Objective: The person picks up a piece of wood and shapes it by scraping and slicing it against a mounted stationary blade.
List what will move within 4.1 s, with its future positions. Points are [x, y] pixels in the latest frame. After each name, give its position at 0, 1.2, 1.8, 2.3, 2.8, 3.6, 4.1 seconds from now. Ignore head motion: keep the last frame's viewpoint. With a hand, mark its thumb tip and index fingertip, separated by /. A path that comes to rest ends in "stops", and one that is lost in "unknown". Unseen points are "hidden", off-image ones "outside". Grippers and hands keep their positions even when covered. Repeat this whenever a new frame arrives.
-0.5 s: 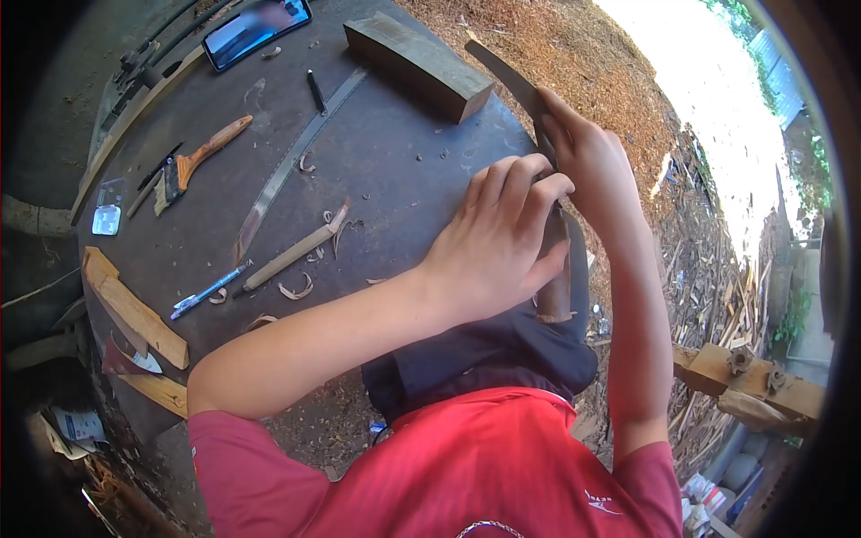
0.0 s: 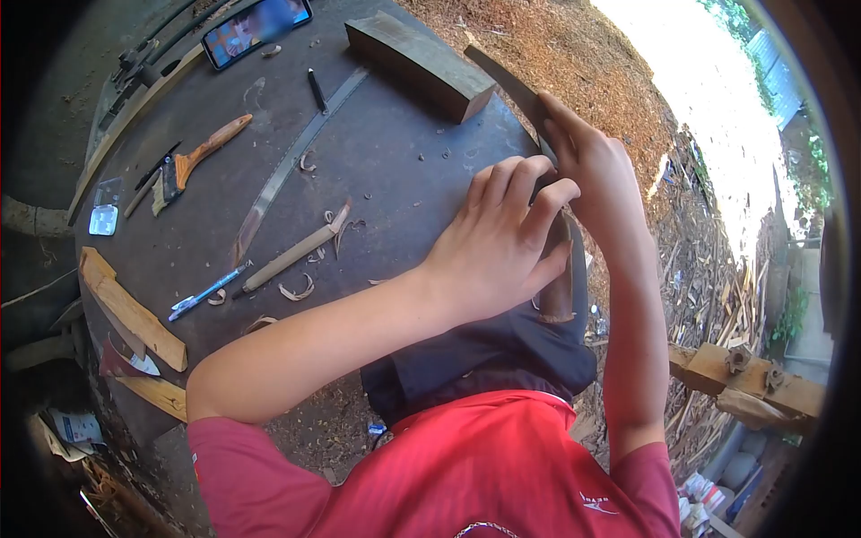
long flat metal file: [526, 98] [564, 135] [543, 106] [530, 105] [551, 119] [588, 174] [628, 236]
chisel with thick wooden handle: [557, 237] [559, 221] [560, 226] [558, 226] [559, 221] stops
left hand: [560, 247]/[572, 185] [562, 248]/[550, 167] [560, 245]/[556, 167] [559, 244]/[551, 165] [562, 244]/[552, 166] [556, 224]/[548, 165] [555, 227]/[552, 169]
right hand: [557, 127]/[551, 100] [592, 181]/[586, 139] [567, 142]/[559, 110] [555, 134]/[550, 106] [575, 151]/[567, 121] [601, 211]/[599, 166] [639, 295]/[639, 263]

